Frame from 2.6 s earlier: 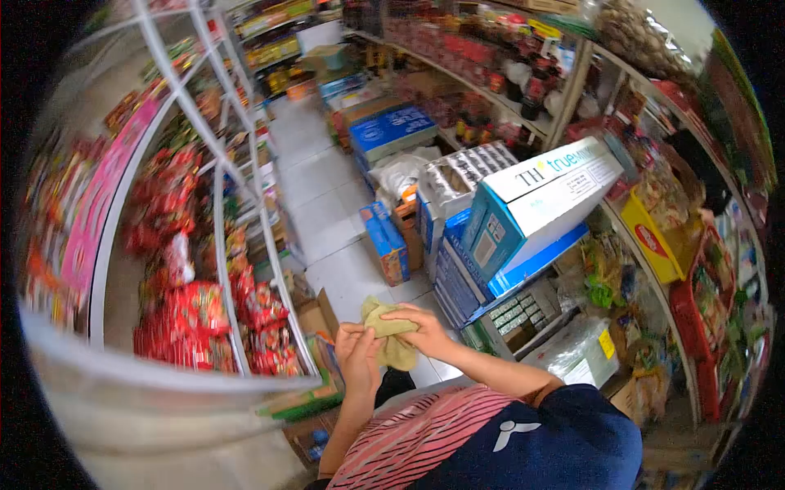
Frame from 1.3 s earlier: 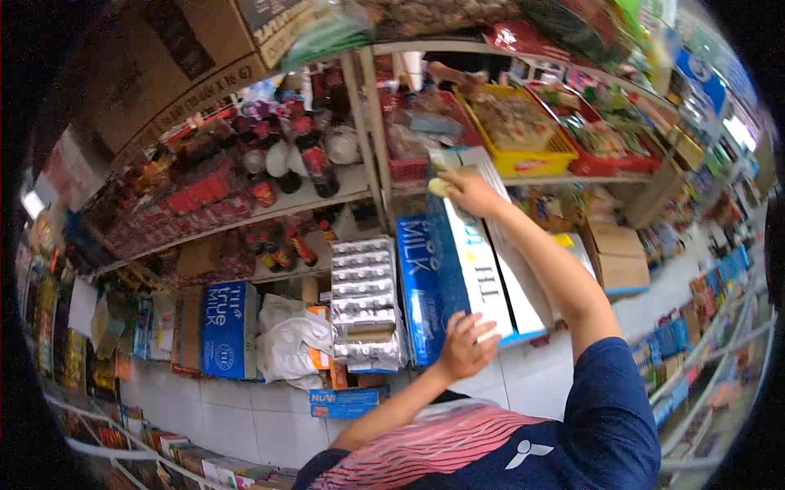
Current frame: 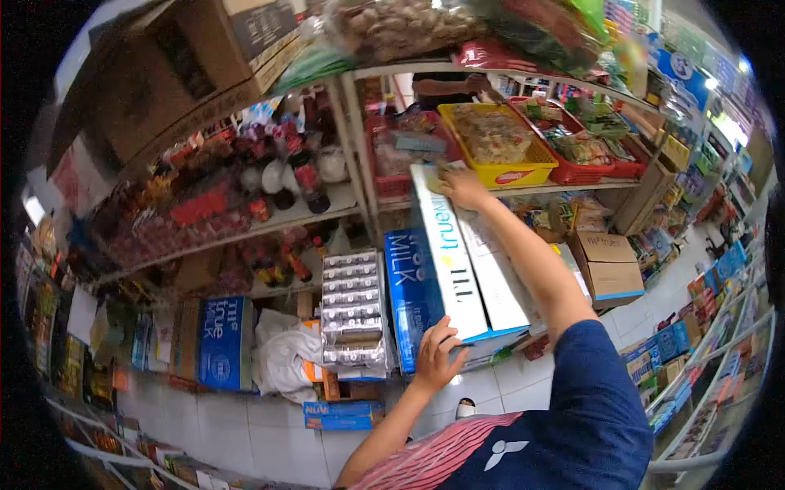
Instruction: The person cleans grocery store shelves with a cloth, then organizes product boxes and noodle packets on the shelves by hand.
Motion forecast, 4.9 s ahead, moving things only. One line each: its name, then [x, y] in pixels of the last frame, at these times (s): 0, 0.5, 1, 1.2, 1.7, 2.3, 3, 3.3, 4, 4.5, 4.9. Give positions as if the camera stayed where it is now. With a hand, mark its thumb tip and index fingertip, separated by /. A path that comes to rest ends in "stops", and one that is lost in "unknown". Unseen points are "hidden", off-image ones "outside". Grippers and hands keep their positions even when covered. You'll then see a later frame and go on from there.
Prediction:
olive-green cleaning cloth: [438, 181] [474, 291] [448, 223] [426, 170] [435, 270] [432, 329] [423, 324] [417, 214] [401, 238] [403, 257] [405, 274]
left hand: [467, 349]/[458, 339] [470, 350]/[455, 340] [472, 349]/[461, 341] [472, 350]/[460, 340] [459, 327]/[449, 300] [427, 334]/[426, 316] [426, 303]/[427, 290] [425, 223]/[417, 211] [405, 239]/[404, 227] [405, 230]/[406, 223] [414, 272]/[414, 259]
right hand: [436, 188]/[437, 173] [480, 303]/[473, 270] [453, 234]/[444, 213] [421, 177]/[423, 159] [438, 292]/[429, 256] [446, 300]/[452, 284] [430, 310]/[440, 294] [454, 301]/[447, 295] [468, 296]/[459, 288] [466, 289]/[458, 285] [465, 290]/[457, 289]

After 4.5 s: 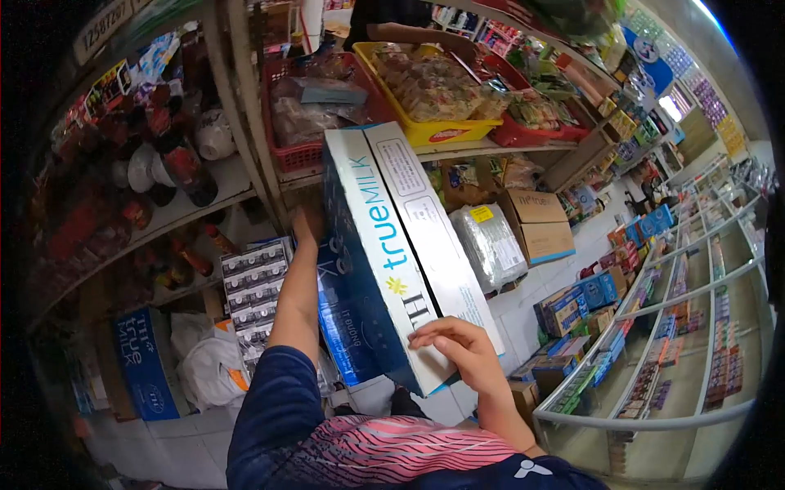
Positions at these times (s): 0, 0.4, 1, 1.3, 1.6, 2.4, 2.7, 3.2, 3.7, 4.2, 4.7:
olive-green cleaning cloth: [318, 246] [325, 270] [383, 406] [457, 421] [424, 380] [476, 315] [428, 295] [423, 167] [379, 188] hidden hidden
left hand: [315, 209]/[316, 199] [335, 268]/[332, 250] [384, 407]/[378, 391] [417, 456]/[433, 414] [449, 439]/[456, 410] [478, 354]/[477, 345] [477, 357]/[473, 346] [471, 355]/[464, 348] [472, 353]/[464, 349] [473, 358]/[465, 363] [366, 473]/[360, 468]
right hand: [435, 339]/[421, 330] [435, 342]/[421, 338] [435, 436]/[421, 417] [452, 435]/[453, 441] [432, 388]/[427, 389] [485, 296]/[467, 278] [430, 273]/[419, 261] [431, 160]/[424, 148] [381, 204]/[376, 198] [440, 316]/[431, 313] [424, 375]/[416, 374]

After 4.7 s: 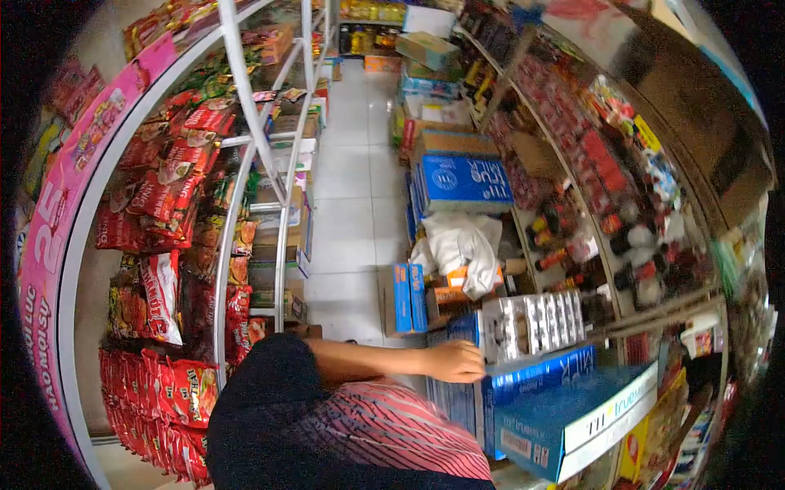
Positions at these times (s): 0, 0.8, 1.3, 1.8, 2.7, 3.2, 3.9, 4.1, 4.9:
olive-green cleaning cloth: hidden [264, 272] [213, 307] [77, 426] hidden hidden [147, 61] [96, 128] [141, 68]
left hand: [477, 379]/[479, 375] [269, 270]/[255, 261] [215, 315]/[200, 328] unknown
right hand: [495, 437]/[490, 431] [273, 202]/[270, 210] [247, 96]/[248, 96] [249, 72]/[251, 75] [125, 60]/[124, 46] [123, 45]/[123, 43] [160, 66]/[153, 47] [102, 143]/[103, 115] [144, 71]/[144, 50]

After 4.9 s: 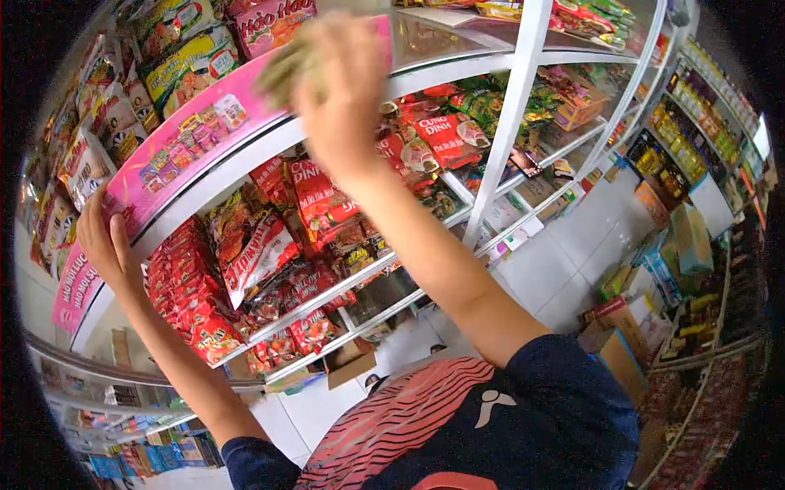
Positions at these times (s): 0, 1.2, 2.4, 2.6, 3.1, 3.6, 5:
olive-green cleaning cloth: [294, 70] [87, 274] [334, 361] [384, 346] hidden hidden [161, 450]
left hand: [112, 211]/[100, 186] [86, 259]/[65, 261] [312, 364]/[309, 354] [344, 422]/[349, 421] outside/[340, 486] outside [147, 469]/[149, 466]
right hand: [303, 75]/[307, 38] [361, 17]/[363, 17] [336, 370]/[316, 352] [378, 350]/[362, 346] [340, 365]/[333, 362] [296, 395]/[292, 394] [161, 452]/[162, 450]

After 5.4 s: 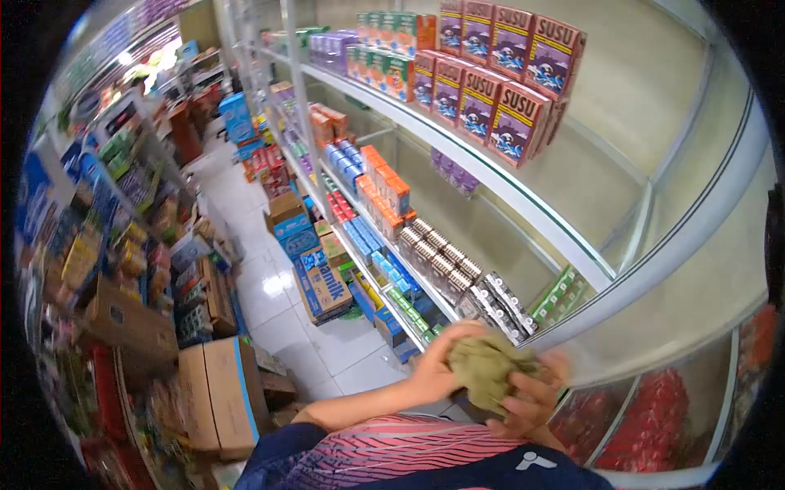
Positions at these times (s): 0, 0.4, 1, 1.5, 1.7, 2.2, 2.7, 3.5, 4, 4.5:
olive-green cleaning cloth: [488, 367] [617, 383] [562, 340] [603, 324] [663, 256] [668, 185] [666, 215] [758, 177] hidden [648, 245]
left hand: [481, 375]/[481, 328] [589, 430]/[598, 371] [559, 338]/[541, 312] [560, 341]/[540, 316] [559, 340]/[537, 315] [542, 341]/[524, 311] [583, 344]/[582, 323] [631, 359]/[639, 324] [606, 328]/[604, 321] [605, 329]/[607, 321]
right hand: [489, 417]/[494, 405] [595, 394]/[626, 386] [549, 346]/[558, 331] [592, 317]/[611, 310] [661, 241]/[677, 235] [670, 181]/[671, 178] [662, 204]/[668, 204] unknown

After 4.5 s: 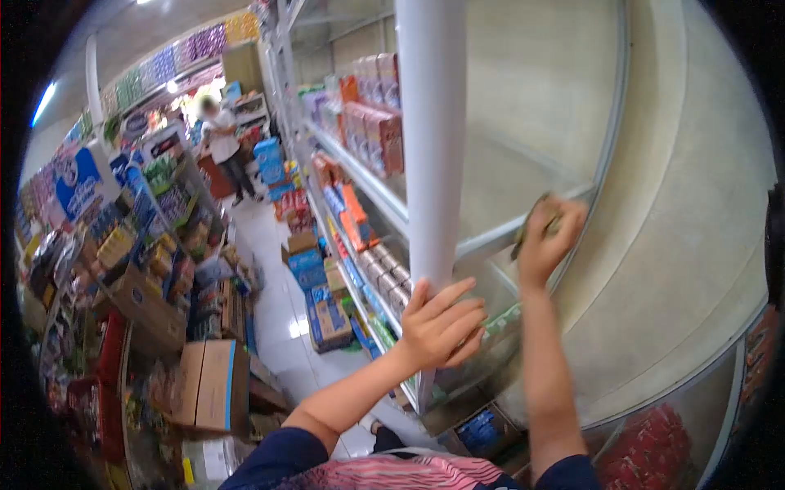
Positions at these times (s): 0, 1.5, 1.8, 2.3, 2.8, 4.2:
olive-green cleaning cloth: [535, 228] [478, 315] [466, 370] [519, 242] [559, 278] [495, 353]
left hand: [472, 319]/[473, 311] [447, 327]/[438, 321] [444, 327]/[454, 318] [449, 335]/[471, 337] [457, 341]/[468, 340] [462, 352]/[467, 347]
right hand: [536, 203]/[548, 202] [471, 307]/[485, 303] [463, 367]/[468, 365] [518, 233]/[531, 230] [555, 273]/[561, 273] [508, 344]/[507, 340]

